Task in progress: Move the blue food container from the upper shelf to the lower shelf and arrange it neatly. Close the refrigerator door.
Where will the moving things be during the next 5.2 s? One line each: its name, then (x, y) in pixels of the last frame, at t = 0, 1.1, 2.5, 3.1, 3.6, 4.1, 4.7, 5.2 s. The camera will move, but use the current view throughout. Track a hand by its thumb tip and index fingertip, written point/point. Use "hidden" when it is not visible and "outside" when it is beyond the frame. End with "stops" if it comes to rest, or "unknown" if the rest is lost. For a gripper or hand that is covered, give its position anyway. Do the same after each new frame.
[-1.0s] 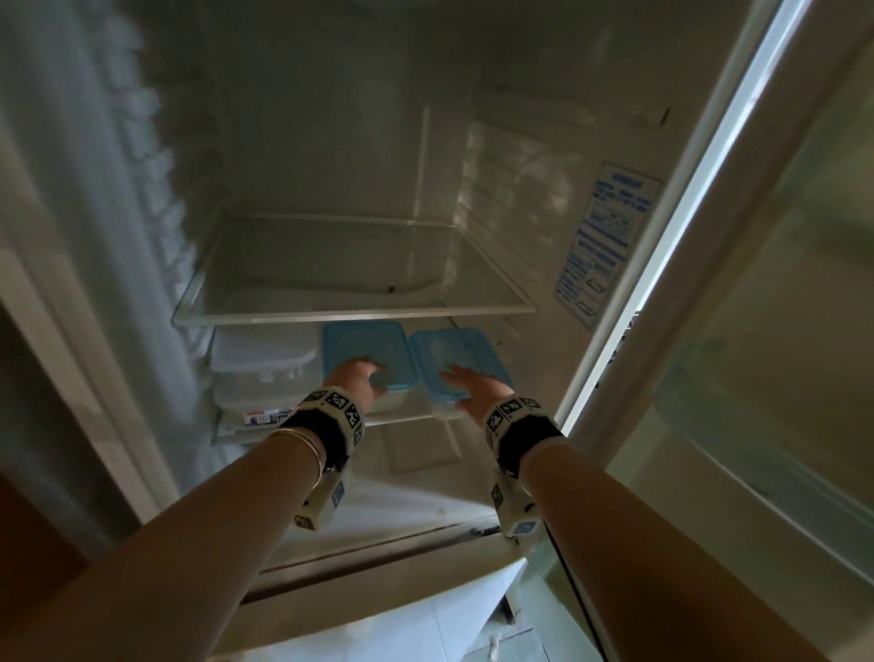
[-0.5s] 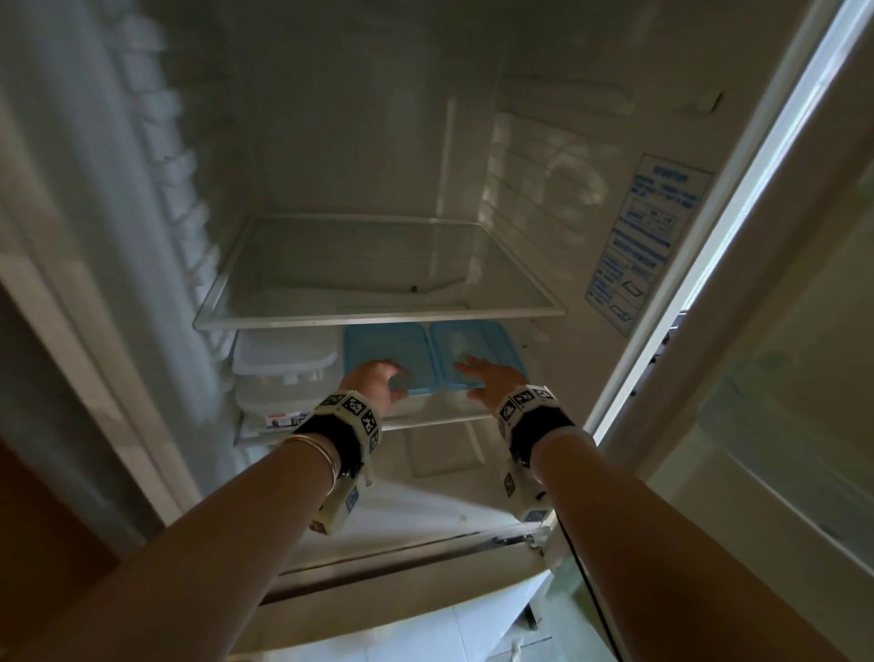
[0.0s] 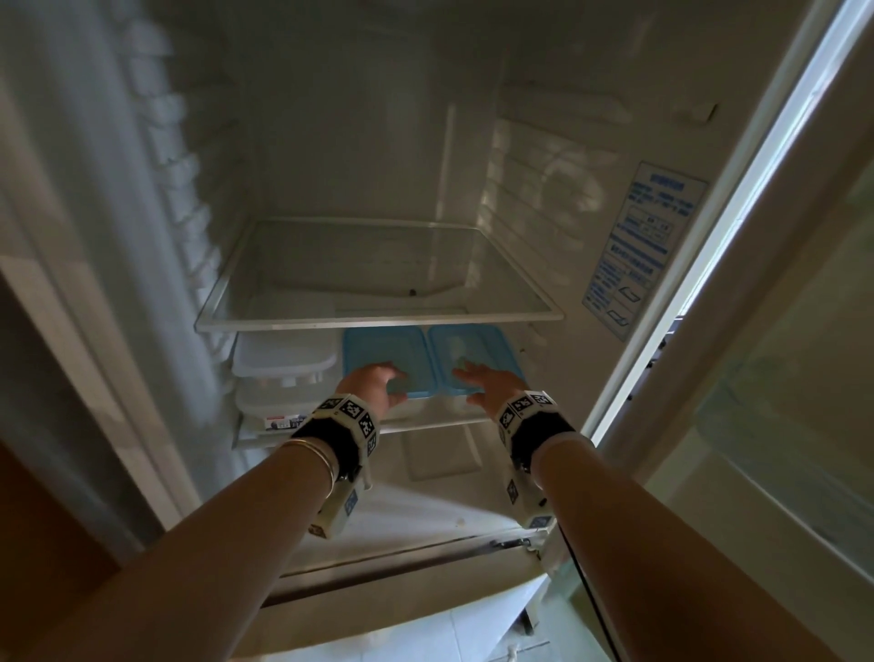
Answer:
blue-lidded food container: (474, 359) (480, 394) (480, 394) (480, 394) hidden hidden hidden hidden
white upper refrigerator door: (792, 396) (792, 396) outside outside (661, 632) (497, 566) (468, 367) (445, 332)
left hand: (406, 392)/(401, 369) (356, 578)/(359, 546) outside outside unknown
right hand: (472, 398)/(458, 365) (473, 608)/(481, 551) unknown

